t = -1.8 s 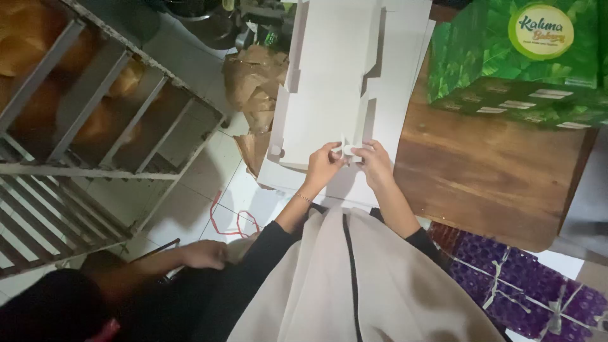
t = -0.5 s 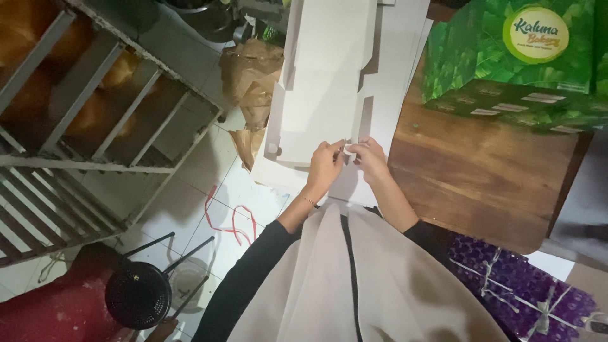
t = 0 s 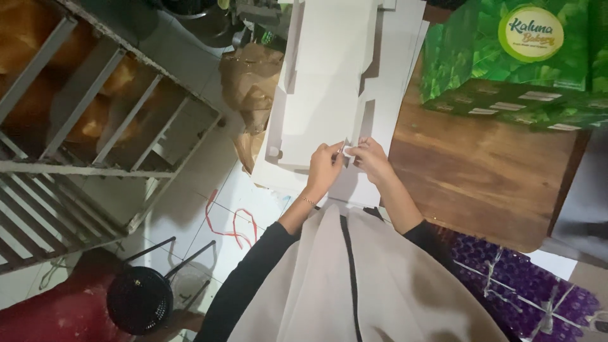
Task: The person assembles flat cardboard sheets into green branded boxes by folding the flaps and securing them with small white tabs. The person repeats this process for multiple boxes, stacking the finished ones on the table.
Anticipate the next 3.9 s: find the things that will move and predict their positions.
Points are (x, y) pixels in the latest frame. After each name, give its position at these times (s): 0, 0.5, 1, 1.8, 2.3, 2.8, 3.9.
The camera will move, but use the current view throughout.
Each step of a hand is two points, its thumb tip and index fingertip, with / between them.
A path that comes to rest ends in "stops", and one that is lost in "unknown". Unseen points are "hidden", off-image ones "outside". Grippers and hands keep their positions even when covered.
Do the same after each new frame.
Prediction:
left hand: (341, 156)/(342, 145) (338, 157)/(342, 149) (342, 157)/(343, 156) (342, 161)/(342, 156) (344, 161)/(347, 158) (347, 163)/(350, 158) (297, 132)/(299, 126)
right hand: (345, 151)/(356, 142) (347, 156)/(356, 147) (346, 154)/(356, 148) (343, 163)/(359, 152) (348, 161)/(360, 152) (352, 164)/(361, 155) (361, 170)/(369, 159)

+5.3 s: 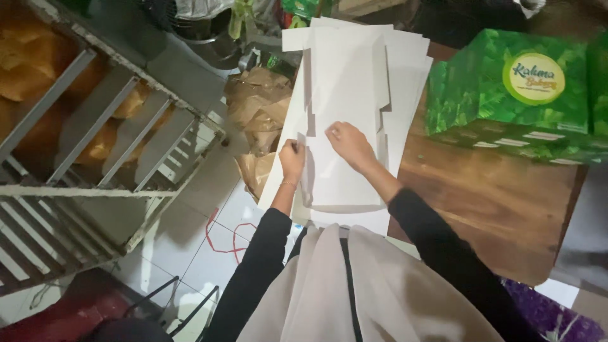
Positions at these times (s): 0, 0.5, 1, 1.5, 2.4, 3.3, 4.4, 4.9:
green and white cardboard bakery box: (346, 122) (345, 125) (359, 120) (354, 138) stops
left hand: (301, 146)/(298, 145) (298, 149)/(296, 148) (304, 148)/(300, 147) (302, 149)/(297, 151) (305, 147)/(301, 149) (302, 148)/(298, 149) (315, 167)/(298, 152) (307, 162)/(298, 155)
right hand: (330, 131)/(331, 132) (312, 122)/(315, 121) (318, 151)/(317, 141) (312, 153)/(320, 144) (371, 176)/(370, 167) (320, 150)/(318, 143) (324, 146)/(316, 137) (349, 159)/(339, 149)

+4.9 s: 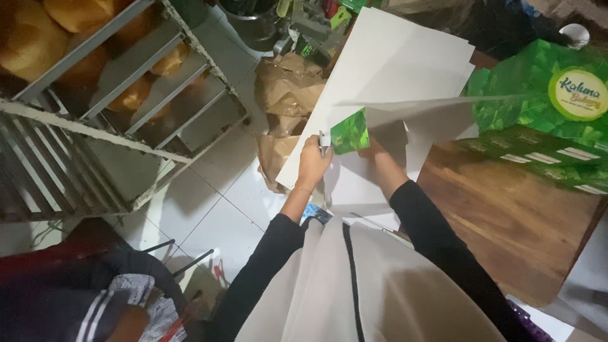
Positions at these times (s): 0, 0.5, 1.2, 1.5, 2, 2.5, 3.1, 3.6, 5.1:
green and white cardboard bakery box: (377, 133) (376, 132) (373, 130) (371, 134) (370, 131) (377, 129) (386, 129) (378, 131) (361, 124)
left hand: (329, 149)/(321, 141) (330, 149)/(321, 145) (322, 150)/(319, 142) (322, 148)/(320, 141) (321, 150)/(320, 144) (327, 159)/(318, 134) (371, 155)/(371, 155) (402, 144)/(390, 142) (394, 120)/(400, 112)
right hand: (372, 154)/(362, 143) (341, 137)/(336, 129) (331, 141)/(338, 132) (334, 145)/(333, 146) (325, 145)/(332, 140) (393, 152)/(397, 142) (419, 157)/(427, 148) (414, 158)/(418, 147) (403, 127)/(398, 132)

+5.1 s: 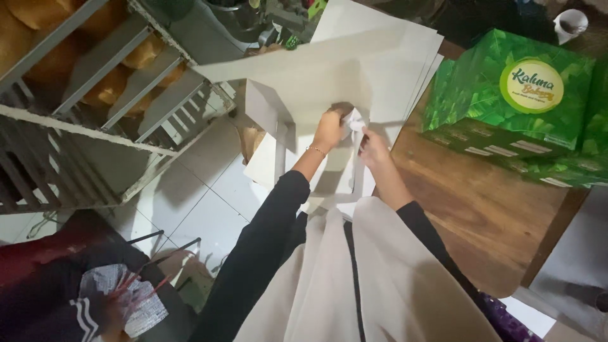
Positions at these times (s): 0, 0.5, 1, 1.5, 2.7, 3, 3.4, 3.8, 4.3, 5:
green and white cardboard bakery box: (318, 123) (310, 106) (312, 107) (310, 110) (326, 129) (329, 127) (328, 126) stops
left hand: (344, 121)/(351, 112) (343, 111)/(346, 107) (348, 117)/(350, 112) (345, 116)/(349, 108) (350, 133)/(349, 130) (348, 135)/(345, 132) (284, 126)/(274, 133) (271, 114)/(260, 99) (272, 107)/(265, 94) (273, 107)/(270, 94)
right hand: (363, 126)/(359, 130) (359, 111)/(364, 118) (359, 114)/(364, 121) (351, 122)/(355, 117) (358, 135)/(372, 132) (356, 136)/(372, 131) (360, 137)/(365, 130) (366, 138)/(373, 138) (362, 146)/(384, 142) (271, 44)/(275, 61)

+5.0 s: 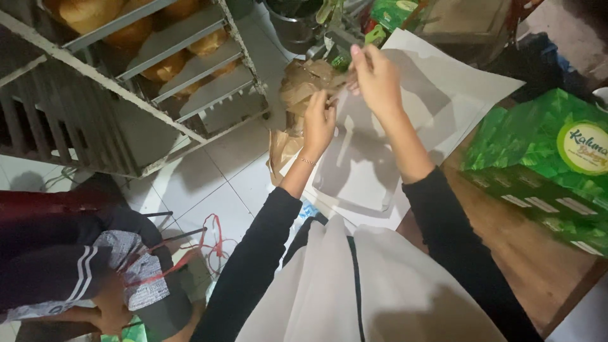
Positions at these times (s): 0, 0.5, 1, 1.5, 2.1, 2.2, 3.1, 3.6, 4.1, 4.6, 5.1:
green and white cardboard bakery box: (380, 135) (392, 130) (397, 134) (397, 136) (407, 131) (407, 131) (406, 135) (389, 129) (385, 131) (382, 127) (372, 125)
left hand: (332, 108)/(333, 96) (333, 107)/(335, 93) (361, 109)/(358, 106) (366, 110)/(363, 108) (377, 115)/(374, 113) (374, 114)/(371, 112) (361, 124)/(359, 109) (334, 101)/(353, 83) (339, 90)/(344, 87) (335, 92)/(329, 75) (419, 146)/(410, 141)
right hand: (355, 49)/(352, 65) (386, 95)/(396, 63) (386, 100)/(395, 101) (371, 114)/(382, 108) (375, 124)/(383, 119) (373, 123)/(381, 119) (364, 117)/(360, 110) (419, 124)/(437, 127) (430, 121)/(443, 106) (433, 132)/(434, 118) (425, 117)/(431, 105)

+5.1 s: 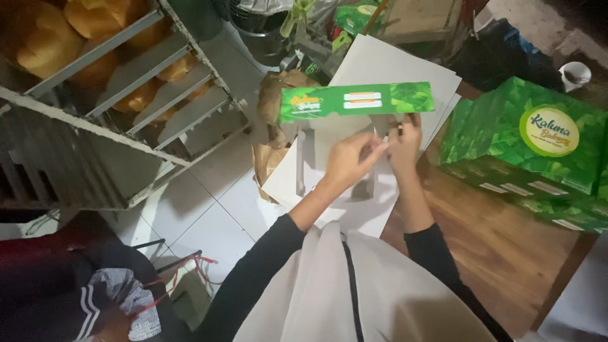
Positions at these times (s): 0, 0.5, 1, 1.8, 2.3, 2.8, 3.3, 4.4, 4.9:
green and white cardboard bakery box: (344, 133) (330, 126) (334, 115) (332, 119) (326, 122) (324, 122) (324, 124) (328, 129) (337, 135)
left hand: (384, 150)/(377, 147) (375, 112)/(368, 97) (343, 117)/(336, 88) (339, 117)/(340, 104) (341, 132)/(334, 131) (346, 133)/(335, 125) (345, 135)/(339, 127) (361, 138)/(360, 130) (371, 135)/(372, 130)
right hand: (393, 119)/(396, 107) (398, 121)/(387, 115) (393, 122)/(387, 120) (382, 128)/(377, 125) (363, 130)/(365, 130) (352, 131)/(356, 131) (355, 131)/(357, 134) (376, 130)/(378, 128) (369, 141)/(391, 128)

